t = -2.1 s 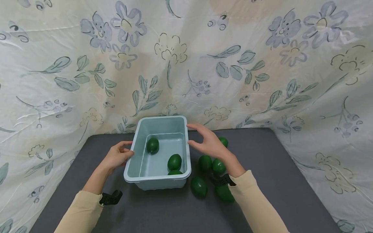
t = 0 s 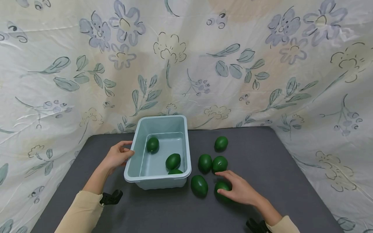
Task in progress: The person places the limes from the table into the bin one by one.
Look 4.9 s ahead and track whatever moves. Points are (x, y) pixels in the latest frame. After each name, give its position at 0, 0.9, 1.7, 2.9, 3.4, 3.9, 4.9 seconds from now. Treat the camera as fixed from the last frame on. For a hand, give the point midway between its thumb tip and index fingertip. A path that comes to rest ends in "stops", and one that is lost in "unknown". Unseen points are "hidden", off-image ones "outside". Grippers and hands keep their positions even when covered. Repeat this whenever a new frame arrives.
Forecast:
green lime: (224, 192) (224, 190) (222, 182) (215, 160) (212, 152) (209, 145) (199, 132)
right hand: (218, 183) (219, 189) (218, 180) (211, 158) (209, 150) (206, 143) (195, 130)

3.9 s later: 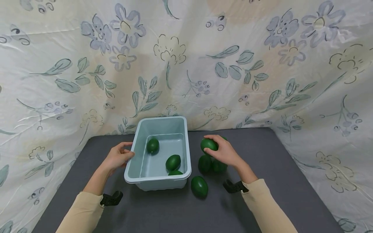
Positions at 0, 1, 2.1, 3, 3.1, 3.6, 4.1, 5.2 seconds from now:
green lime: (209, 146) (198, 132) (178, 129) (163, 133) (161, 133) (158, 155) stops
right hand: (206, 144) (195, 131) (174, 127) (159, 131) (158, 132) (155, 132) (162, 131) (195, 137)

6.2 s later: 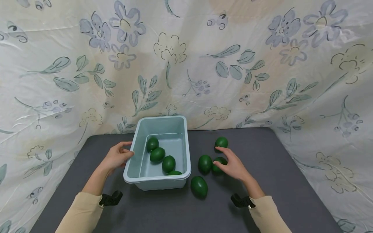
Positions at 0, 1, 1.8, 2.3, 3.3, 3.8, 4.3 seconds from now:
green lime: (219, 166) (220, 166) (220, 166) (223, 163) (223, 155) (218, 149) (213, 142)
right hand: (216, 155) (218, 160) (217, 162) (221, 160) (221, 151) (216, 145) (211, 138)

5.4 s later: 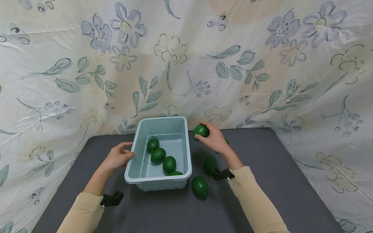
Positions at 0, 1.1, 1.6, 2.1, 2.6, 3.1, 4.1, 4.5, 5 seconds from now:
green lime: (202, 132) (181, 128) (173, 129) (169, 130) (166, 145) stops
right hand: (199, 129) (179, 124) (172, 126) (167, 128) (169, 128) (177, 127) (199, 142) (203, 150) (207, 157)

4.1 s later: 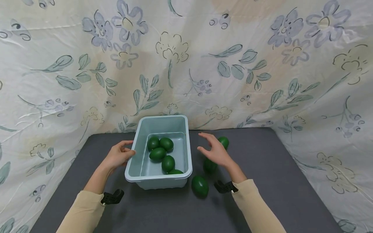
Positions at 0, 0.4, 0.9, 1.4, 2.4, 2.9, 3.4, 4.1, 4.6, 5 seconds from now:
green lime: (210, 165) (210, 165) (210, 165) (210, 164) (211, 160) (211, 155) (209, 150) (205, 139) (198, 132) (192, 129)
right hand: (200, 141) (204, 149) (207, 157) (208, 160) (208, 157) (208, 152) (207, 146) (203, 135) (195, 129) (189, 126)

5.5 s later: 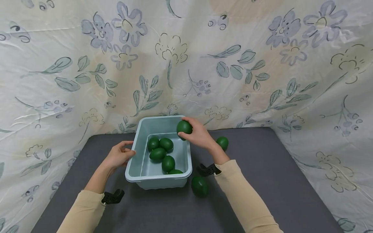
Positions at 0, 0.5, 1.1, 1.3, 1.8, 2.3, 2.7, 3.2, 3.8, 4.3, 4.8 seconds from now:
green lime: (184, 129) (178, 130) (173, 132) (171, 132) (178, 148) stops
right hand: (181, 126) (175, 127) (169, 129) (168, 129) (169, 129) (180, 130) (190, 137) (197, 149) (200, 164) (199, 179) (197, 184)

